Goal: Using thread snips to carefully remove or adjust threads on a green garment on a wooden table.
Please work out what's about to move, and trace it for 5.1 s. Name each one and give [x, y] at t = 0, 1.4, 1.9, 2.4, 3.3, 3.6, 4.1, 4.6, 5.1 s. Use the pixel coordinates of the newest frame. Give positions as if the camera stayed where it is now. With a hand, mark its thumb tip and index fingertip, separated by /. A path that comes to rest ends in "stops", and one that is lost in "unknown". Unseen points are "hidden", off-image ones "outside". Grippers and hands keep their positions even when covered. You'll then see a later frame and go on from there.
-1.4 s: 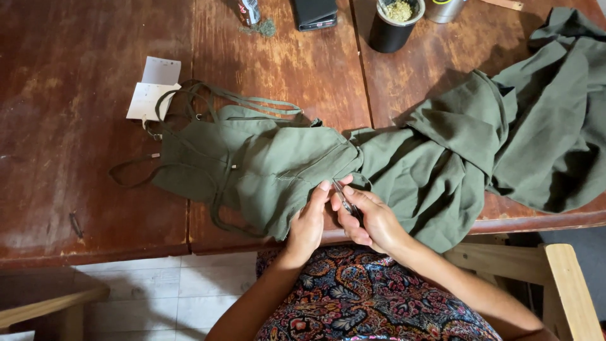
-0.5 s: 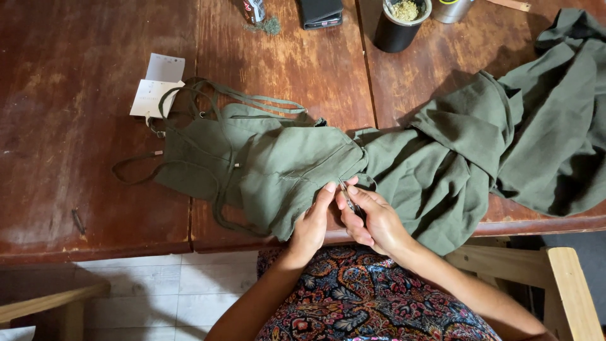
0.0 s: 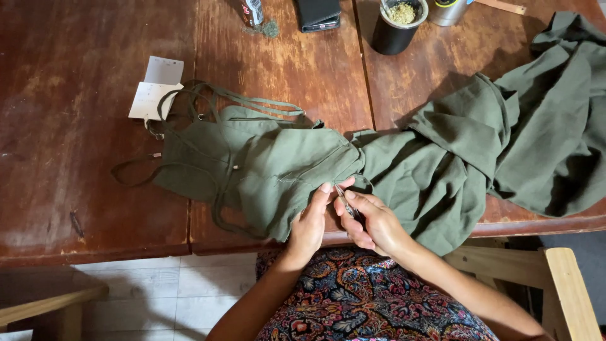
left hand: [328, 186]/[350, 182] [326, 183]/[354, 183] [327, 182]/[353, 194] [330, 183]/[352, 208] [330, 184]/[352, 204] [323, 190]/[342, 212] [324, 191]/[342, 214] [328, 190]/[350, 203] [320, 191]/[343, 208]

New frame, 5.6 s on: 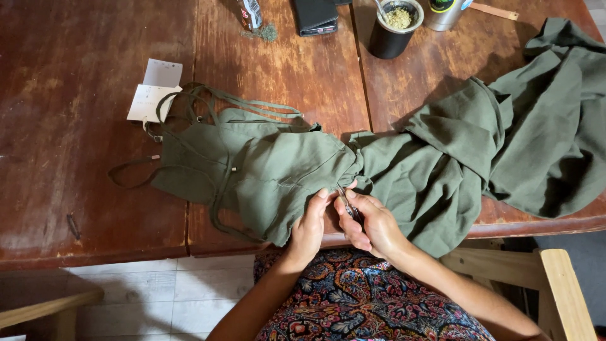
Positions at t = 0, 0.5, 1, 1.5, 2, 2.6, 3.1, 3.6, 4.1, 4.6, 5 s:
metal thread snips: [349, 207] [351, 207] [348, 209] [348, 209] [361, 204] [378, 195] [407, 188] [402, 185] [404, 187] [368, 216] [365, 215]
left hand: [323, 192]/[345, 209] [315, 192]/[336, 210] [320, 192]/[340, 206] [321, 189]/[343, 209] [319, 185]/[346, 184] [326, 182]/[342, 202] [329, 189]/[343, 210] [328, 185]/[354, 202] [333, 192]/[359, 183] [340, 193]/[361, 191] [337, 186]/[364, 186]
right hand: [350, 192]/[338, 209] [351, 191]/[341, 210] [347, 194]/[335, 213] [347, 193]/[337, 212] [365, 198]/[343, 210] [351, 195]/[354, 187] [382, 183]/[382, 185] [375, 186]/[379, 186] [382, 193]/[387, 179] [369, 195]/[351, 214] [360, 193]/[349, 213]

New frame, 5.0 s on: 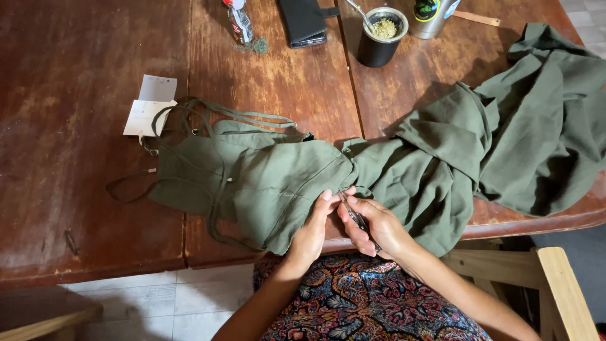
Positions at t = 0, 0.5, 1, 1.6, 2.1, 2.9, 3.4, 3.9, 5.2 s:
metal thread snips: [358, 220] [358, 219] [358, 219] [359, 219] [359, 219] [371, 211] [389, 211] [391, 195] [340, 108]
left hand: [329, 193]/[356, 192] [330, 194]/[357, 195] [328, 193]/[354, 194] [331, 197]/[355, 197] [331, 193]/[357, 197] [330, 198]/[341, 216] [332, 197]/[345, 212] [337, 200]/[349, 212] [336, 193]/[340, 216]
right hand: [352, 199]/[342, 219] [352, 198]/[344, 218] [350, 198]/[344, 217] [353, 197]/[344, 217] [352, 197]/[344, 217] [346, 212]/[351, 199] [364, 207]/[367, 207] [365, 191]/[372, 194] [337, 123]/[341, 110]

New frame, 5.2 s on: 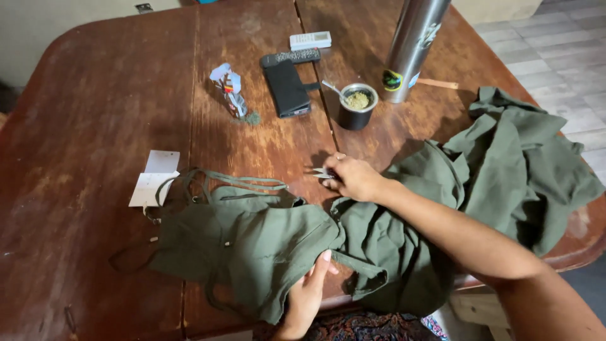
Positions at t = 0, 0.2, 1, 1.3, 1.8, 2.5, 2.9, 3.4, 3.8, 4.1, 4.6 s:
black mate cup with metal straw: [357, 107] [357, 107] [357, 103] [367, 147] [417, 321] outside outside outside outside outside [456, 334]
left hand: [327, 254]/[333, 275] [329, 256]/[334, 277] [327, 255]/[333, 275] [328, 256]/[334, 278] [331, 256]/[336, 276] [332, 258]/[338, 277] [333, 258]/[325, 246] [333, 258]/[336, 276] [331, 258]/[335, 276] [331, 258]/[335, 276] [334, 258]/[321, 245]
right hand: [325, 184]/[328, 172] [317, 180]/[322, 159] [338, 114]/[371, 89] [355, 172]/[369, 116] outside/[384, 268] outside/[385, 315] outside/[396, 323] outside/[395, 335] outside/[396, 337] outside/[398, 337] outside/[391, 307]

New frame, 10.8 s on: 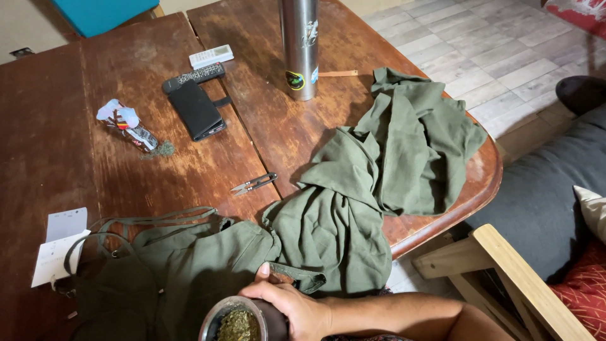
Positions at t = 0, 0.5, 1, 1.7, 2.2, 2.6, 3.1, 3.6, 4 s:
green strappy garment: hidden hidden [303, 228] [298, 226] [297, 226] [296, 227] [299, 226] [296, 227] [290, 228]
black mate cup with metal straw: [245, 322] [244, 323] [273, 324] [334, 338] [332, 338] [335, 340] [341, 322] [307, 112] [308, 116]
right hand: outside/[244, 294] outside/[243, 295] outside/[272, 281] [316, 328]/[300, 308] [310, 321]/[292, 318] [303, 312]/[283, 332] [310, 305]/[290, 307] [294, 140]/[303, 93] [294, 132]/[313, 101]

